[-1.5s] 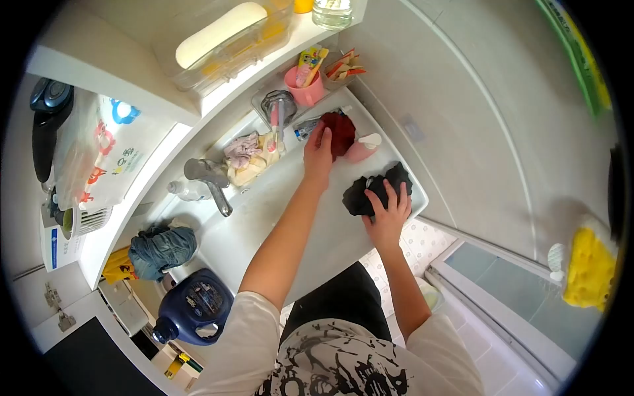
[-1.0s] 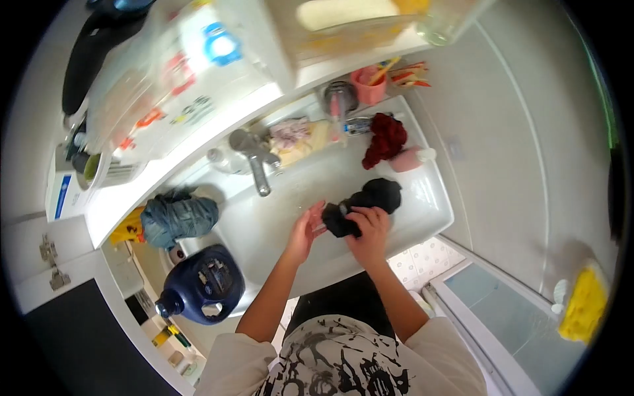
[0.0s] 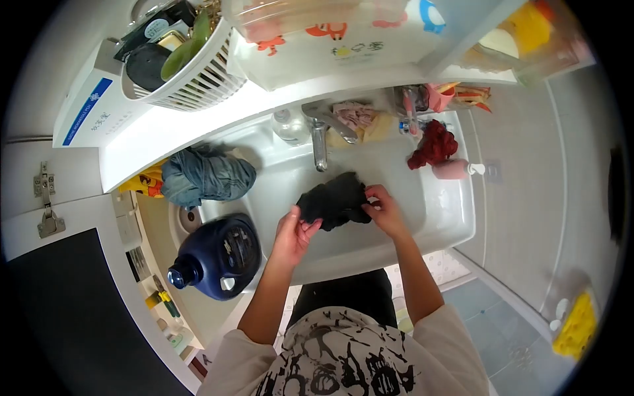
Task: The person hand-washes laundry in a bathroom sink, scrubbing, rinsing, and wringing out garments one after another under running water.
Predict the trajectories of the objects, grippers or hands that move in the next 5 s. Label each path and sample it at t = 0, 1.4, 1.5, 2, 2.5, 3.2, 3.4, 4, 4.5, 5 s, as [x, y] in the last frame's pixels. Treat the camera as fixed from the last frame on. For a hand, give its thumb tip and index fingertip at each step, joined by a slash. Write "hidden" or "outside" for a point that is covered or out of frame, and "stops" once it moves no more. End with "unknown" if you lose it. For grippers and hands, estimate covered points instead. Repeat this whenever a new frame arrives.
black garment: [335, 201] [338, 199] [335, 198] [335, 190] [334, 193] [325, 188] [324, 190] [341, 202] [322, 199] [359, 192]
left hand: [298, 207]/[307, 203] [279, 191]/[271, 188] [285, 193]/[271, 182] [328, 205]/[324, 183] [325, 204]/[321, 182] [324, 194]/[320, 174] [325, 204]/[322, 180] [319, 208]/[317, 192] [314, 196]/[306, 180] [346, 201]/[338, 199]
right hand: [362, 207]/[364, 198] [390, 195]/[397, 190] [387, 201]/[395, 194] [346, 201]/[344, 171] [347, 197]/[350, 172] [340, 187]/[337, 172] [340, 192]/[343, 186] [357, 199]/[357, 185] [335, 208]/[331, 194] [346, 175]/[334, 187]

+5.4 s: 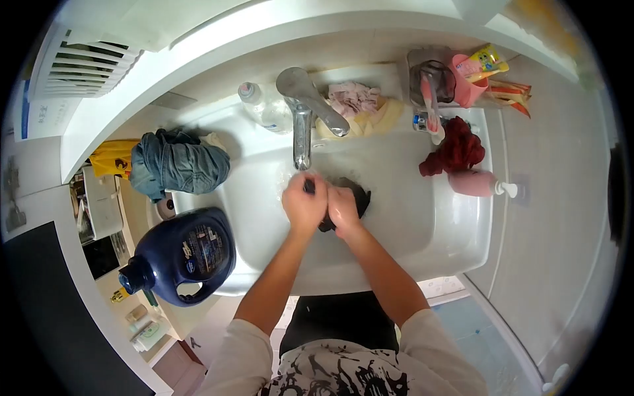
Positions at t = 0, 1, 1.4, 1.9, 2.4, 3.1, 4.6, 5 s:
black garment: [347, 196] [315, 202] [311, 202] [314, 200] [303, 201] [330, 193] [324, 193] [332, 187]
left hand: [323, 179]/[316, 187] [342, 209]/[335, 213] [290, 180]/[288, 173] [304, 222]/[293, 197] [282, 217]/[275, 190] [318, 208]/[311, 186] [305, 190]/[302, 178] [327, 204]/[318, 183]
right hand: [326, 181]/[316, 193] [323, 201]/[315, 197] [309, 189]/[314, 202] [318, 183]/[311, 189] [324, 219]/[333, 189] [341, 202]/[331, 175] [339, 205]/[339, 175] [339, 195]/[343, 166]

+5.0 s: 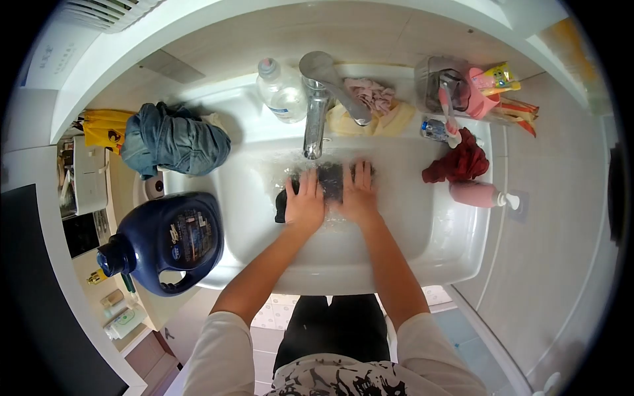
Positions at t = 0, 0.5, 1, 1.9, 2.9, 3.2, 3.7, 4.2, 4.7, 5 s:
black garment: [331, 184] [321, 189] [339, 187] [336, 193] [317, 199] [323, 194] [327, 191] [340, 187] [346, 185] [338, 215]
left hand: [323, 202]/[316, 179] [307, 184]/[300, 159] [336, 209]/[330, 184] [348, 188]/[343, 192] [360, 193]/[353, 198] [307, 158]/[302, 168] [342, 199]/[336, 170] [327, 179]/[334, 176] [361, 195]/[353, 204] [342, 168]/[335, 182]
right hand: [337, 194]/[345, 164] [348, 176]/[344, 162] [361, 167]/[353, 159] [342, 174]/[329, 173] [349, 183]/[338, 182] [333, 175]/[328, 178] [350, 186]/[352, 165] [363, 153]/[352, 156] [363, 165]/[350, 170] [342, 167]/[331, 175]

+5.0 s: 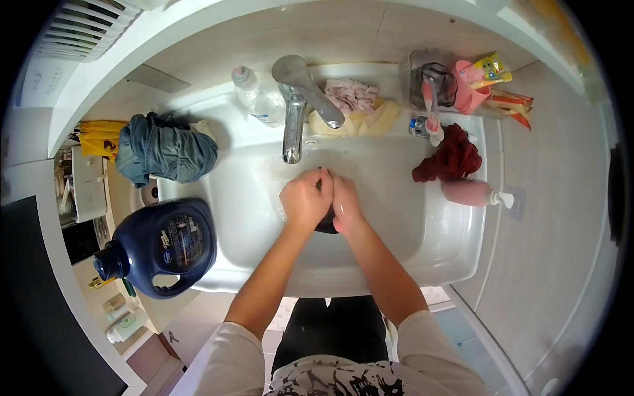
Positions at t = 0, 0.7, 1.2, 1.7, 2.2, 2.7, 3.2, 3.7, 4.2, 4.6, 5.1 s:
black garment: [326, 218] [310, 195] [296, 205] [301, 195] [310, 185] [306, 186] [306, 191] [299, 193] [305, 209] [307, 207] [302, 199]
left hand: [327, 171]/[322, 184] [311, 180]/[299, 162] [255, 197]/[273, 176] [260, 193]/[238, 182] [306, 201]/[296, 170] [293, 197]/[289, 166] [283, 195]/[279, 191] [248, 178]/[264, 182] [302, 171]/[296, 184] [298, 168]/[298, 184] [338, 206]/[330, 216]
right hand: [329, 169]/[318, 177] [327, 175]/[311, 171] [327, 181]/[306, 177] [341, 170]/[351, 177] [312, 203]/[315, 165] [319, 201]/[315, 168] [311, 199]/[298, 169] [299, 197]/[299, 193] [310, 177]/[303, 195] [306, 179]/[300, 195] [319, 186]/[310, 197]

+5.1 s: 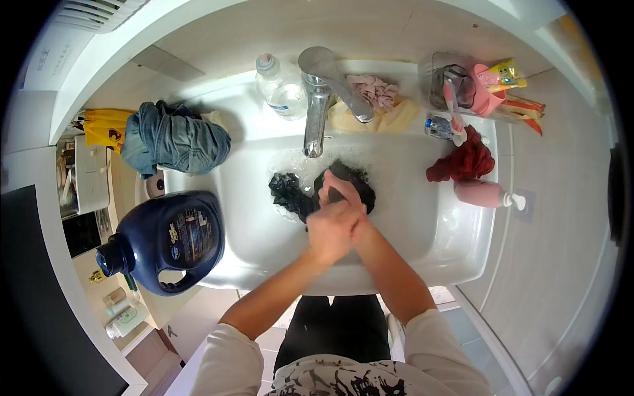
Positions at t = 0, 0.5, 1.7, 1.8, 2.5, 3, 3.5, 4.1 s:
black garment: [317, 195] [333, 182] [322, 192] [320, 198] [326, 188] [321, 202] [333, 203] [319, 203]
left hand: [355, 203]/[346, 213] [340, 189]/[336, 194] [312, 190]/[306, 211] [366, 224]/[345, 234] [339, 183]/[332, 197] [366, 217]/[354, 229] [327, 175]/[321, 190] [366, 211]/[353, 223]
right hand: [333, 183]/[325, 194] [332, 179]/[315, 183] [330, 168]/[329, 184] [336, 169]/[338, 192] [342, 178]/[327, 184] [347, 177]/[339, 186] [327, 183]/[316, 187] [341, 180]/[337, 190]

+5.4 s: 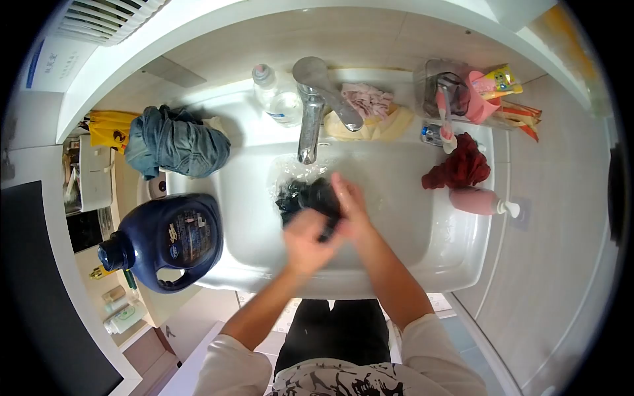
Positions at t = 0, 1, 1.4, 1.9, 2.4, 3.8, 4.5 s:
black garment: [311, 200] [315, 200] [306, 201] [322, 184] [316, 184] [319, 200] [309, 194]
left hand: [340, 218]/[325, 224] [317, 204]/[309, 178] [299, 205]/[297, 197] [305, 211]/[312, 184] [316, 197]/[317, 190] [304, 190]/[298, 186] [350, 217]/[347, 213]
right hand: [328, 179]/[320, 188] [333, 188]/[329, 189] [314, 205]/[317, 190] [345, 184]/[350, 175] [329, 196]/[329, 186] [334, 178]/[332, 182] [325, 183]/[323, 200]

